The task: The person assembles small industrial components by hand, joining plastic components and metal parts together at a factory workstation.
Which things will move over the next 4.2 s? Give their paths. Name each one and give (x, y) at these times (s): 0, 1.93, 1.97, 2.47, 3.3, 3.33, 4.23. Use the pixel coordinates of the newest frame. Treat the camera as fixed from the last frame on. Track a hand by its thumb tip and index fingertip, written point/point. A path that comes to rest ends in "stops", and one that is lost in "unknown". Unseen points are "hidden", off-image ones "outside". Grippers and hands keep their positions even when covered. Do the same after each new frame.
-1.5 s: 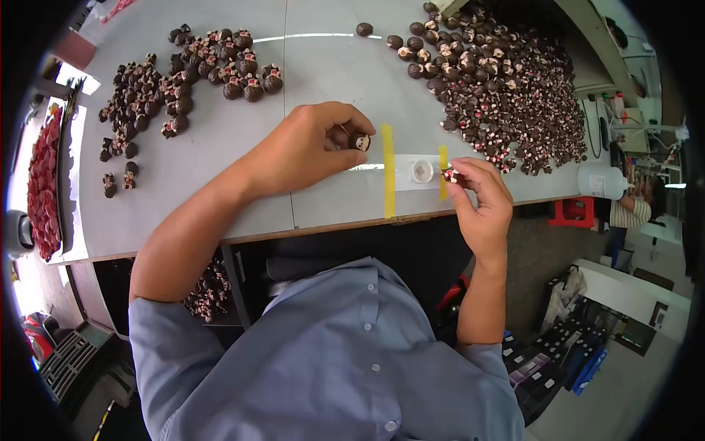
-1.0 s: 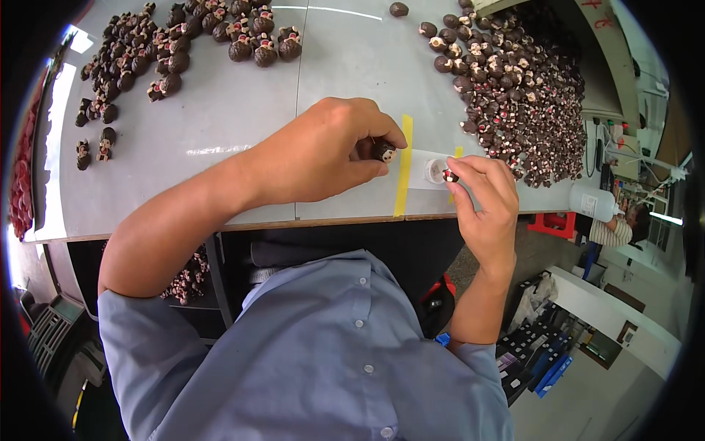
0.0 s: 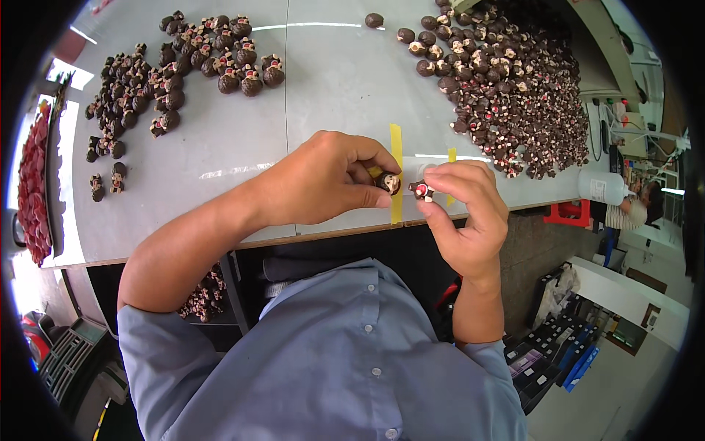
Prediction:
brown doll head: (388, 183) (329, 115) (326, 104) (260, 59) (276, 52) stops
small doll body with red bow: (422, 191) (323, 103) (321, 93) (256, 49) (267, 42) stops
brown doll head: (373, 21) (373, 21) (373, 21) (373, 21) (366, 84) (364, 95) (367, 150)
small doll body with red bow: hidden hidden hidden (453, 146) (462, 159) (463, 159) (474, 172)
left hand: (382, 199)/(389, 173) (331, 114)/(309, 101) (328, 105)/(305, 92) (271, 58)/(242, 44) (365, 81)/(365, 76) (363, 92)/(364, 86) (369, 165)/(376, 143)
right hand: (425, 199)/(432, 180) (470, 145)/(480, 133) (469, 144)/(480, 131) (452, 148)/(462, 138) (457, 160)/(464, 150) (458, 161)/(464, 151) (464, 178)/(470, 160)

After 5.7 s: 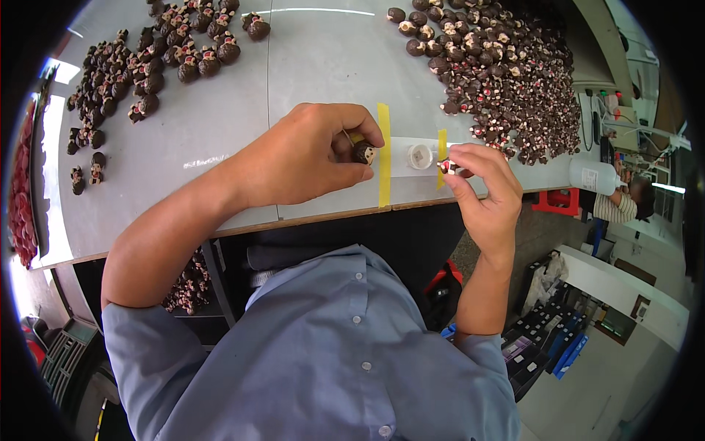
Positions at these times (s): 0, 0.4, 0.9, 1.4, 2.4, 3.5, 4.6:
brown doll head: (363, 153) (365, 155) (370, 154) (375, 165) (367, 179) hidden hidden
small doll body with red bow: (447, 166) (435, 162) (433, 161) (421, 172) (383, 176) hidden hidden
bunch of assembled brown dolls: (146, 64) (146, 64) (146, 64) (146, 64) (146, 64) (124, 65) (81, 83)
left hand: (362, 172)/(369, 147) (365, 171)/(380, 143) (366, 172)/(378, 146) (369, 184)/(377, 155) (371, 197)/(396, 148) (257, 15)/(230, 7) (159, 1)/outside
right hand: (448, 173)/(454, 151) (442, 170)/(438, 149) (439, 170)/(436, 148) (420, 182)/(432, 160) (384, 184)/(395, 159) (437, 146)/(440, 142) (432, 146)/(437, 144)

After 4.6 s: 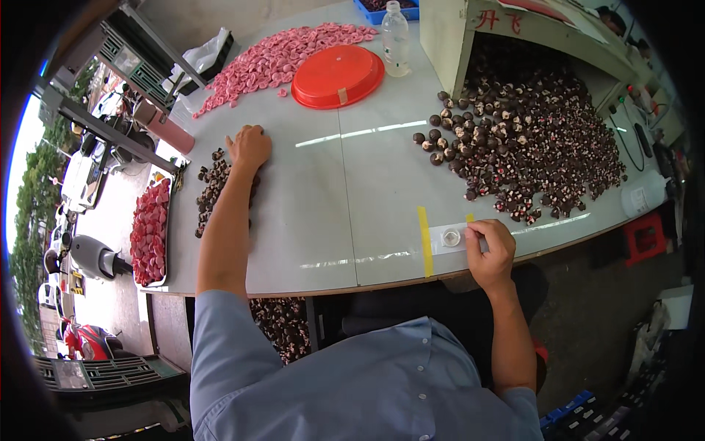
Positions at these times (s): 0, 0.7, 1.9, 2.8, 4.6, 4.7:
bunch of assembled brown dolls: (220, 182) (231, 197) stops
bunch of brown doll heads: (463, 132) (461, 126) (444, 128) (434, 138) (417, 160) (417, 160)
left hand: (269, 135)/(264, 132) (499, 151)/(499, 124) (437, 106)/(420, 85) (433, 132)/(427, 113) (425, 138)/(423, 121) (423, 139)/(421, 123)
right hand: (472, 228)/(474, 226) (468, 226)/(471, 225) (448, 125)/(462, 104) (438, 127)/(448, 105) (443, 121)/(450, 115) (436, 124)/(443, 117)

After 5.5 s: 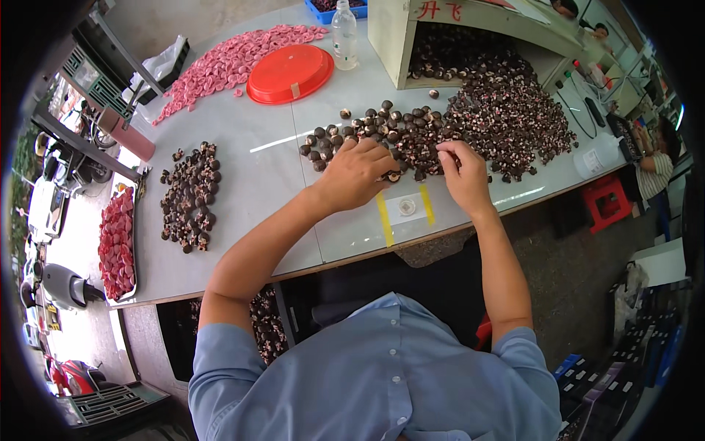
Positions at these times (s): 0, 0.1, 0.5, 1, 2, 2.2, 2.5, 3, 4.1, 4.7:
brown doll head: (392, 176) (393, 178) (368, 190) (361, 206) (360, 215) (363, 217) (362, 219) (365, 219) (371, 221) (367, 227)
small doll body with red bow: hidden hidden (421, 178) (428, 186) (435, 202) (424, 206) (415, 208) (413, 207) (379, 220) (373, 219)
left hand: (384, 186)/(393, 170) (387, 187)/(397, 173) (358, 199)/(371, 189) (357, 217)/(371, 208) (371, 230)/(379, 211) (373, 232)/(379, 214) (372, 232)/(380, 215) (374, 234)/(381, 214) (383, 236)/(383, 223) (384, 249)/(388, 215)
right hand: (439, 155)/(437, 147) (442, 167)/(440, 160) (424, 188)/(419, 174) (430, 194)/(428, 183) (445, 213)/(442, 195) (439, 215)/(431, 199) (435, 215)/(421, 200) (432, 215)/(419, 201) (400, 232)/(394, 216) (391, 236)/(396, 211)

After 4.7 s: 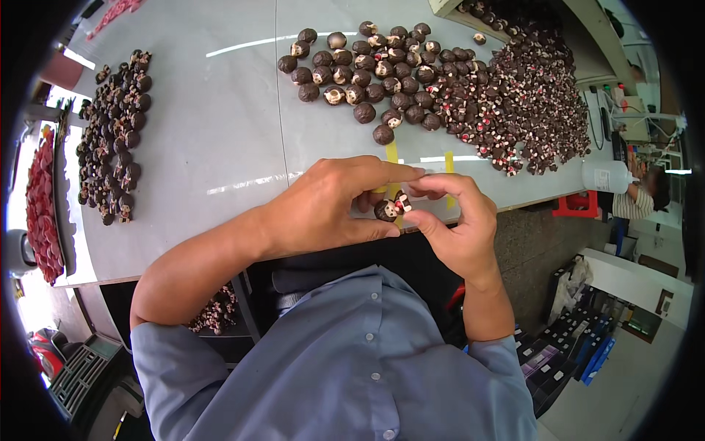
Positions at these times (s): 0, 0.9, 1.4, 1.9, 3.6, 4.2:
brown doll head: (387, 211) (351, 213) (351, 207) (353, 209) (157, 138) (157, 138)
small doll body with red bow: (402, 203) (354, 197) (354, 192) (356, 193) (153, 128) (153, 128)
brown doll head: (383, 135) (383, 135) (383, 135) (383, 135) (383, 135) (362, 144)
left hand: (393, 232)/(408, 186) (354, 220)/(342, 188) (356, 217)/(346, 184) (355, 216)/(346, 184) (263, 128)/(240, 97) (361, 154)/(368, 132)
right hand: (404, 215)/(420, 184) (572, 426)/(541, 425) (573, 412)/(547, 415) (583, 389)/(557, 391) (485, 158)/(506, 154) (471, 175)/(481, 170)

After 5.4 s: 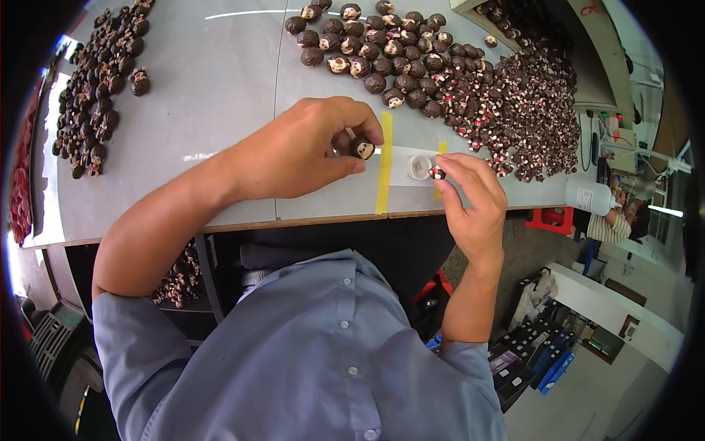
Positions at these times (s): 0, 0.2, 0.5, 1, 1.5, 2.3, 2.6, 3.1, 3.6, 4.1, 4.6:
brown doll head: (362, 148) (365, 154) (366, 158) (366, 161) (369, 160) (379, 178) (379, 176) (370, 186) (243, 79) (206, 77) (173, 79)
small doll body with red bow: (437, 172) (434, 173) (442, 172) (429, 172) (436, 175) (399, 184) (399, 187) (387, 174) (244, 64) (171, 65) (171, 65)
left hand: (360, 167)/(372, 140) (360, 171)/(375, 141) (365, 175)/(377, 147) (363, 177)/(378, 151) (366, 181)/(376, 151) (378, 202)/(385, 170) (375, 200)/(384, 170) (370, 211)/(382, 172) (252, 87)/(229, 64) (271, 81)/(259, 43) (374, 114)/(382, 97)
right hand: (441, 179)/(441, 158) (439, 179)/(438, 158) (445, 180)/(446, 160) (438, 180)/(436, 162) (442, 185)/(440, 165) (398, 192)/(407, 175) (400, 193)/(406, 177) (406, 189)/(426, 171) (466, 142)/(476, 127) (459, 136)/(463, 122) (451, 141)/(458, 124)

